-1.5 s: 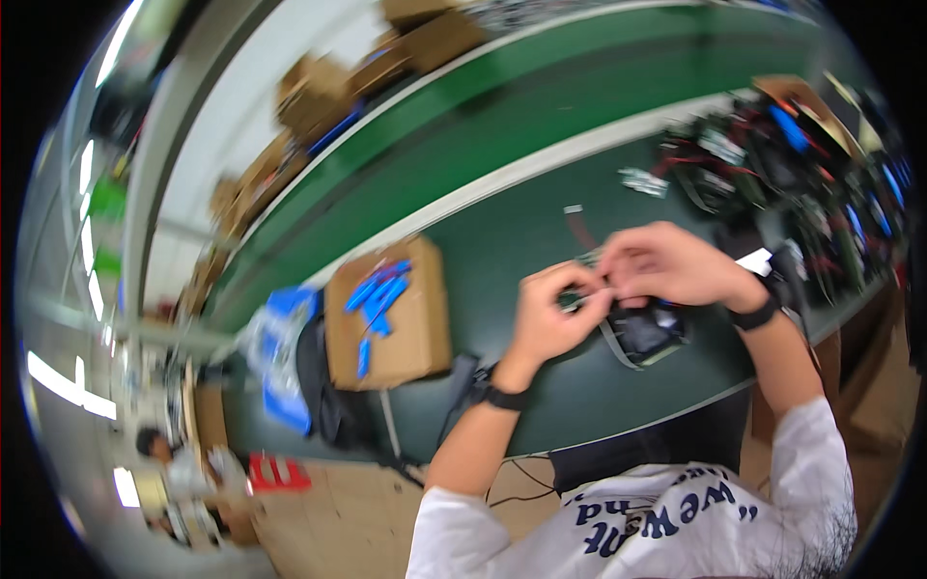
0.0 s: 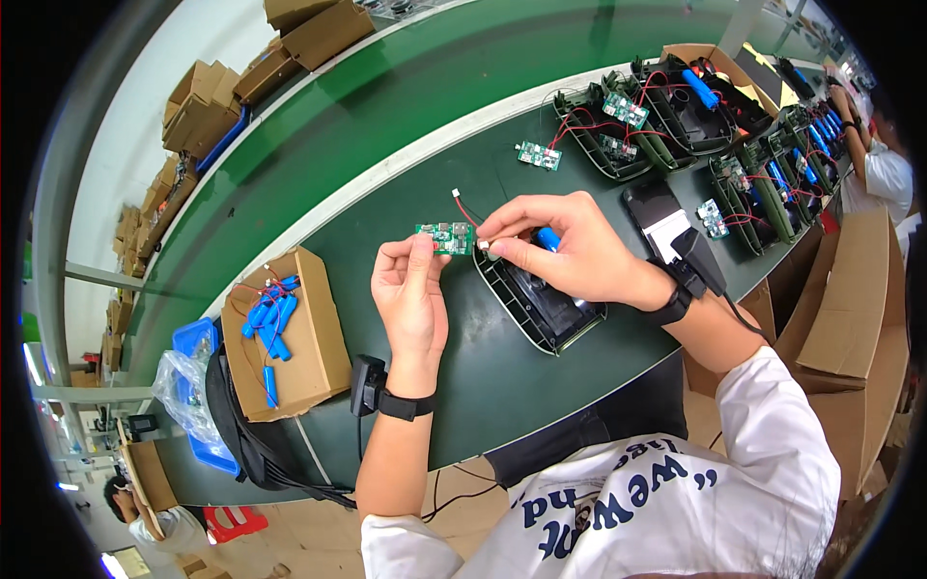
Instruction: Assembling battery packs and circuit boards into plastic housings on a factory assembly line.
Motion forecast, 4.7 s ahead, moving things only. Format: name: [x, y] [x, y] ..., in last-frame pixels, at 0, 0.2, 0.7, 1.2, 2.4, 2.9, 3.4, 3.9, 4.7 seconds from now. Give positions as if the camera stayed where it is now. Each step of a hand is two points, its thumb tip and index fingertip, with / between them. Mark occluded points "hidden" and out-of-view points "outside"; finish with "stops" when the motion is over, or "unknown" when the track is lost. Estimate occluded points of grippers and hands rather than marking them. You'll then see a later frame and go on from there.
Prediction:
green circuit board: [445, 239] [457, 234] [479, 238] [478, 241] [475, 241] [474, 241] [464, 234] [474, 234] [480, 265]
left hand: [421, 243]/[418, 227] [440, 245]/[437, 222] [453, 250]/[453, 234] [458, 250]/[458, 242] [459, 253]/[456, 253] [451, 251]/[450, 251] [457, 254]/[445, 242] [475, 267]/[458, 252] [465, 263]/[468, 243]
right hand: [500, 245]/[489, 233] [498, 257]/[494, 246] [506, 253]/[500, 250] [507, 263]/[497, 251] [504, 257]/[495, 242] [504, 268]/[485, 248] [499, 255]/[491, 240] [496, 250]/[510, 233] [504, 276]/[500, 266]

